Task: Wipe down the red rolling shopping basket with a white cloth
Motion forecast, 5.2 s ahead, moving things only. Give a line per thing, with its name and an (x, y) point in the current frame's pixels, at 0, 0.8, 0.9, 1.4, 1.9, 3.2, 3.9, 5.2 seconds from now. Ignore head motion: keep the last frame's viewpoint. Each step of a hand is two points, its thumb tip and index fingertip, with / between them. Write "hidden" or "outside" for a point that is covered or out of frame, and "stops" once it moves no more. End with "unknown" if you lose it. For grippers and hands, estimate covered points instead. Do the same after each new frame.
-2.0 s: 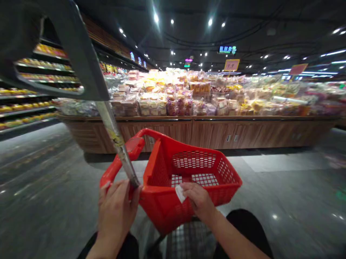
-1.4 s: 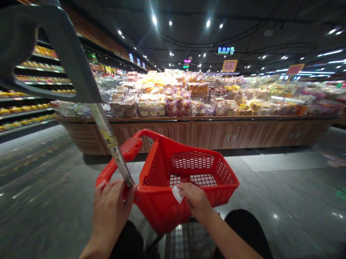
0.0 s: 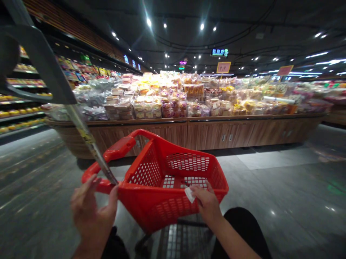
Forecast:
red shopping cart: (168, 180) (165, 178) (164, 178) (164, 177) (160, 175) (159, 174) (158, 173) (155, 173)
small white cloth: (190, 194) (190, 195) (198, 196) (204, 196) (203, 195) (221, 183) (207, 190) (204, 194)
left hand: (121, 188)/(104, 178) (162, 189)/(162, 185) (161, 189)/(160, 185) (159, 188)/(159, 184) (157, 186)/(156, 182) (187, 190)/(188, 187) (180, 192)/(181, 190) (175, 197)/(177, 194)
right hand: (200, 199)/(191, 196) (199, 199)/(190, 198) (207, 200)/(198, 198) (212, 200)/(204, 198) (212, 199)/(204, 197) (227, 191)/(221, 183) (213, 199)/(205, 190) (212, 202)/(200, 195)

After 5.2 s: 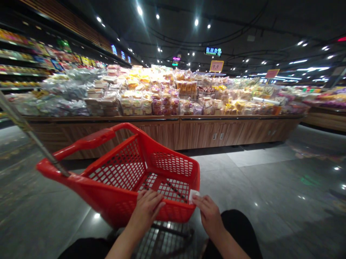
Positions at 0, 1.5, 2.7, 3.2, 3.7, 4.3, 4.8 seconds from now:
small white cloth: (194, 196) (188, 188) (183, 197) (192, 181) (191, 184) (191, 188) (190, 191)
left hand: (163, 202)/(165, 199) (186, 215)/(184, 207) (174, 221)/(171, 228) (173, 222)/(167, 228) (170, 224)/(164, 232) (167, 231)/(159, 237) (158, 237)/(151, 246)
right hand: (202, 205)/(190, 198) (193, 197)/(186, 193) (188, 203)/(182, 200) (199, 188)/(190, 181) (200, 193)/(187, 184) (200, 194)/(188, 188) (200, 195)/(187, 192)

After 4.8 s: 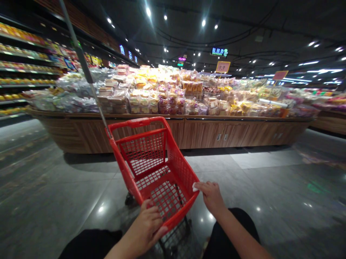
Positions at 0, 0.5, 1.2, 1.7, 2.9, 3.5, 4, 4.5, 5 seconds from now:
small white cloth: (195, 187) (191, 196) (184, 197) (185, 186) (180, 203) (177, 192) (174, 190) (174, 184) (173, 183)
left hand: (165, 227)/(159, 234) (156, 224)/(157, 227) (173, 210)/(173, 212) (173, 212)/(173, 215) (164, 223)/(165, 224) (156, 225)/(155, 228) (174, 212)/(172, 217) (169, 214)/(166, 223) (161, 222)/(158, 233)
right hand: (205, 192)/(193, 188) (199, 202)/(187, 198) (191, 203)/(181, 199) (195, 189)/(184, 186) (188, 210)/(178, 209) (184, 201)/(174, 197) (178, 198)/(171, 194) (179, 191)/(171, 187) (178, 188)/(169, 185)

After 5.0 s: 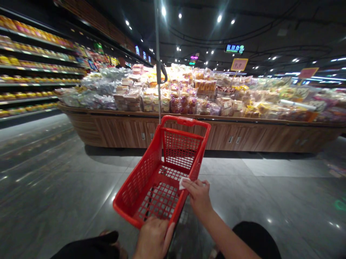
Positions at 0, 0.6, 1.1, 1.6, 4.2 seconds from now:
small white cloth: (184, 183) (178, 194) (177, 195) (182, 185) (198, 165)
left hand: (171, 223)/(168, 233) (161, 232)/(161, 241) unknown
right hand: (188, 190)/(180, 185) (181, 202)/(173, 197) (180, 202)/(173, 197) (187, 193)/(178, 186) (204, 170)/(195, 165)

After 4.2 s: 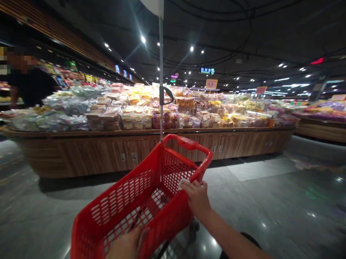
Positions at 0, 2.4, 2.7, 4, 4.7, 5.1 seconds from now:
red shopping cart: hidden (148, 204) (146, 202) (151, 191) stops
small white cloth: (183, 184) (198, 179) (194, 180) (213, 174) (205, 176) (207, 177)
right hand: (190, 189)/(180, 184) (207, 187)/(195, 179) (200, 189)/(191, 182) (221, 177)/(211, 176) (210, 172)/(207, 178) (215, 175)/(205, 182)

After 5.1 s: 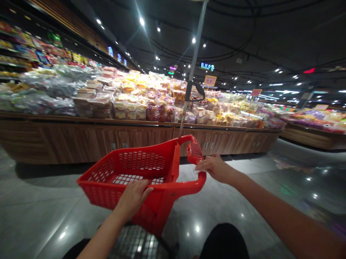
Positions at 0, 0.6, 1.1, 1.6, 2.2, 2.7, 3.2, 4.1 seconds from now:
small white cloth: (197, 170) (195, 187) (217, 179) (198, 185) (199, 178) (197, 184) (195, 173) (189, 176)
left hand: (152, 187)/(150, 187) (177, 187)/(176, 180) (178, 187)/(175, 181) (178, 187)/(175, 181) (175, 191)/(172, 183) (168, 196)/(167, 187) (167, 196)/(165, 187) (196, 201)/(189, 202)
right hand: (205, 169)/(195, 175) (201, 201)/(192, 189) (221, 188)/(218, 177) (198, 197)/(193, 192) (207, 184)/(199, 178) (207, 182)/(193, 181) (205, 181)/(192, 175) (190, 175)/(186, 178)

